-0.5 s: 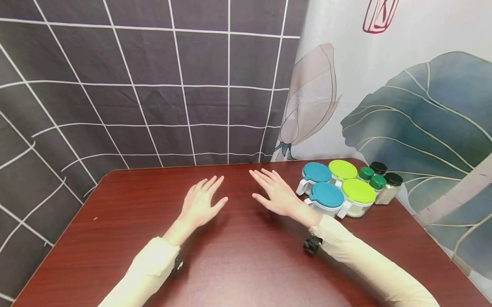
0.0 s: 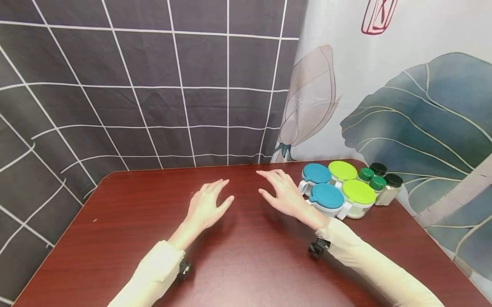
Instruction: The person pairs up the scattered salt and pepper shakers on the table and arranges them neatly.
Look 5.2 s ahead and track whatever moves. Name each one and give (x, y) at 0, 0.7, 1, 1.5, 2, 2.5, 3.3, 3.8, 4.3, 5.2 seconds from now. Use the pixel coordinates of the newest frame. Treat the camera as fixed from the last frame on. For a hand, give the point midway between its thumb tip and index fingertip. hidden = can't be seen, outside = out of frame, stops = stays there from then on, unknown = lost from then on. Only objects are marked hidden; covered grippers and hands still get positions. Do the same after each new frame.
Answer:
left hand: (234, 189) (242, 188) (246, 187) (254, 187) (263, 187) (271, 184) (283, 183) (291, 183) (299, 185) (311, 188)
right hand: (261, 182) (273, 178) (278, 178) (285, 176) (293, 175) (300, 172) (311, 171) (318, 170) (325, 167) (336, 165)

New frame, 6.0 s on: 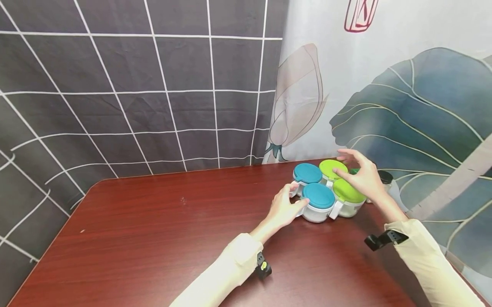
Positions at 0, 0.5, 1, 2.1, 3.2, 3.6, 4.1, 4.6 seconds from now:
glass shaker with black lid: (384, 181) (384, 181) (384, 181) (384, 181) (384, 181) (384, 181) (384, 181) (374, 186)
left hand: (307, 192) (309, 193) (307, 195) (309, 199) stops
right hand: (341, 160) (351, 160) (360, 161) (377, 166) (387, 171) (390, 173) (387, 178) (385, 181)

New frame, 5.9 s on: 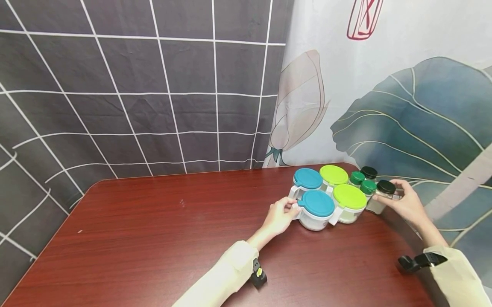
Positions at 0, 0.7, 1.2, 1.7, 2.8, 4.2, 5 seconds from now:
white seasoning pot with blue lid: (316, 210) (317, 209) (317, 209) (317, 210) (315, 210) (309, 210) (300, 210)
left hand: (303, 207) (305, 207) (305, 208) (306, 208) (304, 209) (297, 209) (287, 209)

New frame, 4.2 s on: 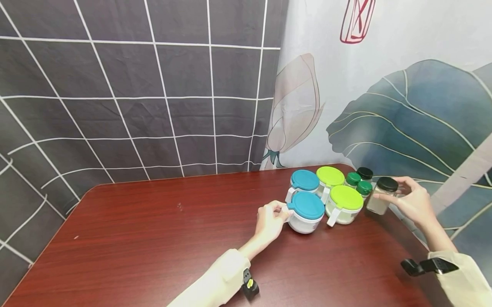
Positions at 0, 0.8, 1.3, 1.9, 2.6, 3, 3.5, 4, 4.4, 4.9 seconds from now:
white seasoning pot with blue lid: (306, 211) (297, 211) (291, 211) (284, 210) (277, 209) (273, 208) (267, 209) (261, 208) (255, 208) (248, 206)
glass shaker with black lid: (382, 195) (381, 193) (378, 191) (374, 189) (366, 186) (358, 186) (349, 186) (337, 187) (327, 189) (317, 189)
left hand: (294, 211) (284, 210) (279, 210) (271, 209) (265, 208) (261, 207) (255, 208) (248, 208) (242, 209) (236, 207)
right hand: (389, 189) (388, 187) (386, 185) (379, 182) (371, 178) (363, 179) (353, 180) (340, 181) (330, 182) (319, 182)

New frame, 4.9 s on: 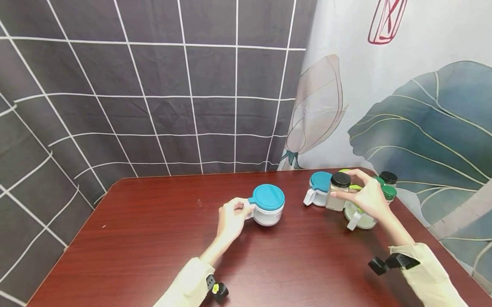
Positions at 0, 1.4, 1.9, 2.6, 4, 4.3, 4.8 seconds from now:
white seasoning pot with blue lid: (268, 205) (252, 201) (247, 201) (238, 199) (226, 197) (224, 197) (220, 195)
glass shaker with black lid: (338, 191) (314, 189) (305, 190) (289, 191) (266, 190) (262, 189) (257, 189)
left hand: (256, 205) (240, 203) (234, 202) (226, 202) (214, 200) (211, 200) (207, 197)
right hand: (341, 184) (316, 183) (306, 185) (290, 186) (268, 184) (263, 184) (257, 183)

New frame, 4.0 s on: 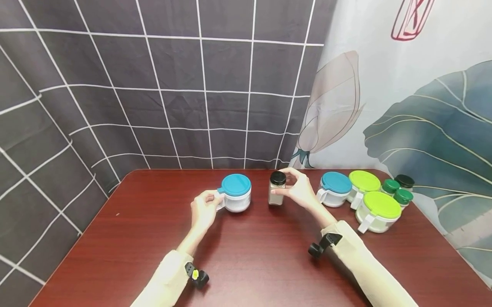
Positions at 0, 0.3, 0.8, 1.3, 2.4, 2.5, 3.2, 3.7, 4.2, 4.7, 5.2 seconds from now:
white seasoning pot with blue lid: (236, 193) (234, 192) (230, 191) (224, 189) (218, 183) (217, 183) (213, 181) (210, 180) (206, 180) (203, 181) (202, 181)
glass shaker with black lid: (277, 188) (272, 187) (267, 186) (259, 184) (248, 180) (247, 179) (241, 179) (239, 177) (233, 176) (231, 177) (229, 177)
left hand: (224, 195) (221, 195) (218, 193) (212, 191) (206, 186) (205, 185) (200, 183) (197, 183) (194, 182) stops
right hand: (279, 182) (273, 182) (268, 181) (259, 180) (248, 175) (248, 175) (241, 174) (238, 173) (233, 173) stops

